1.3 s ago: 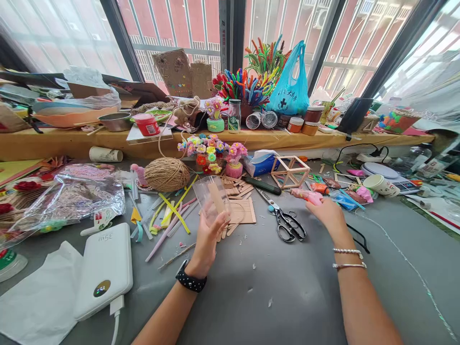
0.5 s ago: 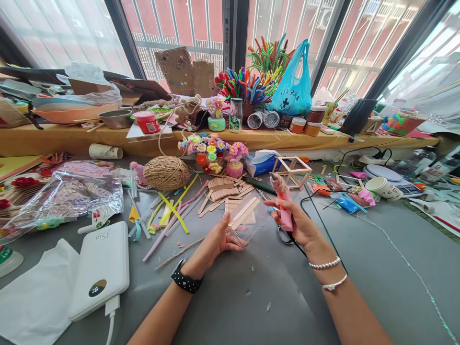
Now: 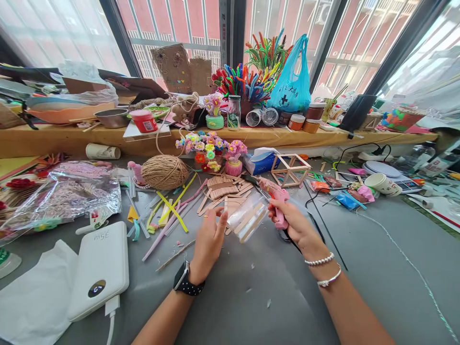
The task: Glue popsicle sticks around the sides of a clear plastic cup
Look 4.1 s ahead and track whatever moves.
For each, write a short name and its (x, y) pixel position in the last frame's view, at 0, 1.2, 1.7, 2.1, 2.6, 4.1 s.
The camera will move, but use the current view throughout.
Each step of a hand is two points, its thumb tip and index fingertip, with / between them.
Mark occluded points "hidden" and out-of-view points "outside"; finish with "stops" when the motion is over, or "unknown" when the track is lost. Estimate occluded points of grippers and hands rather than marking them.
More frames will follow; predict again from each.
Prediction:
pink hot glue gun: (275, 196) (281, 192) (292, 186) (279, 193) (272, 197) (280, 189)
wooden popsicle stick: hidden (273, 248) (242, 214) (246, 219) (244, 220) (229, 209)
left hand: (226, 214)/(226, 212) (258, 249)/(266, 249) (231, 218)/(232, 216) (235, 225)/(225, 209) (238, 227)/(225, 210) (223, 216)/(221, 210)
right hand: (267, 200)/(270, 205) (275, 195)/(276, 196) (281, 192)/(284, 197) (270, 201)/(265, 201) (260, 208)/(261, 207) (279, 198)/(277, 202)

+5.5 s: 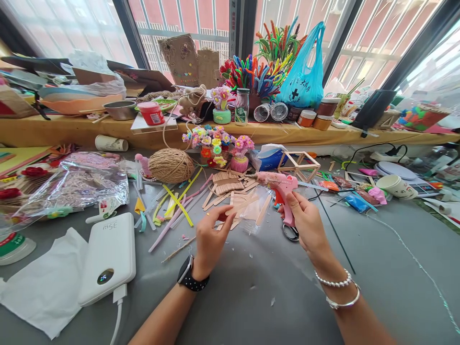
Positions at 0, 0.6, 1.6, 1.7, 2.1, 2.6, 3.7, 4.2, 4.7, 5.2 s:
pink hot glue gun: (281, 185) (278, 197) (272, 202) (271, 202) (271, 203) (271, 202) (273, 201) stops
right hand: (286, 194)/(280, 200) (270, 210)/(278, 211) (271, 216)/(273, 214) (271, 216)/(273, 214) (271, 216)/(272, 213) (271, 216)/(272, 213) (275, 216)/(274, 212) (276, 216)/(277, 213) (277, 215)/(276, 210) (278, 216)/(276, 207)

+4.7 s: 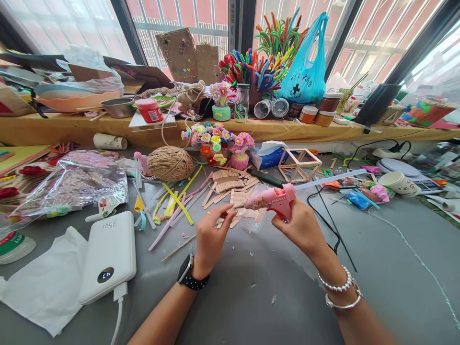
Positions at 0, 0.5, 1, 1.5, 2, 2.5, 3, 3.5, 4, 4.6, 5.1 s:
pink hot glue gun: (275, 198) (276, 198) (277, 198) (278, 197) (279, 196) (280, 195) (281, 194) (281, 195) (282, 195) stops
right hand: (278, 213)/(277, 208) (279, 214)/(276, 205) (280, 214)/(276, 206) (281, 214)/(276, 206) (283, 212)/(277, 203) (282, 210)/(277, 201) (283, 210)/(278, 201) (276, 207)/(280, 204) (280, 209)/(281, 203) (283, 210)/(287, 210) (286, 210)/(289, 210)

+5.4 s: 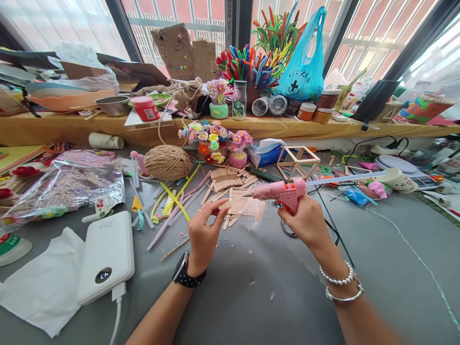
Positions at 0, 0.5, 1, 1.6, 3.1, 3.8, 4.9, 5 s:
pink hot glue gun: (285, 192) (286, 190) (286, 190) (287, 188) (288, 187) (289, 187) (317, 187) (316, 189)
right hand: (285, 207)/(291, 207) (286, 206)/(291, 207) (287, 205)/(290, 206) (287, 204)/(290, 204) (288, 203)/(289, 202) (288, 203)/(285, 199) (307, 191)/(316, 191) (307, 193)/(315, 194)

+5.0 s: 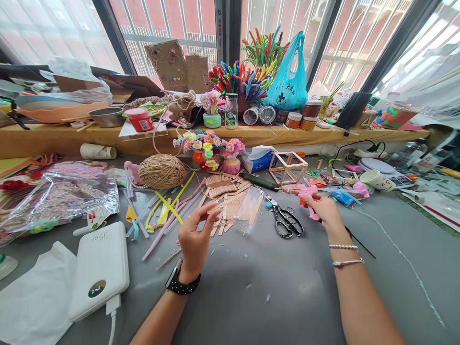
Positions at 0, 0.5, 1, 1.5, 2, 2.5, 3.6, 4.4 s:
pink hot glue gun: (305, 192) (301, 196) (298, 196) (293, 200) stops
wooden popsicle stick: (228, 201) (228, 202) (229, 202) (230, 204) (239, 212) (247, 216) (247, 216) (252, 217)
left hand: (216, 212)/(215, 206) (218, 213)/(217, 207) (218, 213)/(217, 208) (218, 213)/(218, 207) (227, 218)/(227, 212) (232, 220)/(233, 214) (233, 221)/(234, 214) (239, 224)/(239, 219)
right hand: (298, 196)/(306, 196) (298, 198)/(303, 205) (295, 195)/(300, 206) (290, 199)/(297, 209) (271, 205)/(273, 195) (258, 225)/(256, 210) (261, 219)/(259, 213) (264, 218)/(261, 213)

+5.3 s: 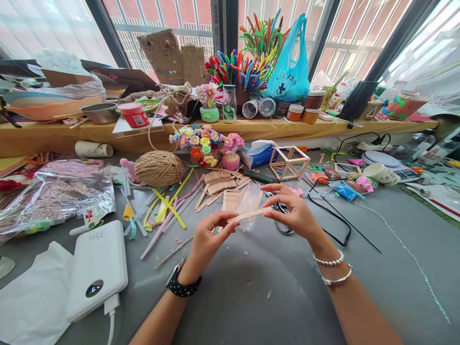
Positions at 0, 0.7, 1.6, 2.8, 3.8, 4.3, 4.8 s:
wooden popsicle stick: (252, 214) (252, 215) (253, 214) (230, 199) (250, 212) stops
left hand: (239, 222)/(239, 217) (241, 225)/(241, 221) (243, 226)/(241, 224) (225, 218)/(227, 220) (242, 224)/(241, 223) stops
right hand: (264, 213)/(262, 209) (264, 213)/(263, 210) (268, 211)/(263, 197) (328, 176)/(323, 188) (263, 208)/(261, 205) (267, 205)/(264, 202) (267, 205)/(265, 203)

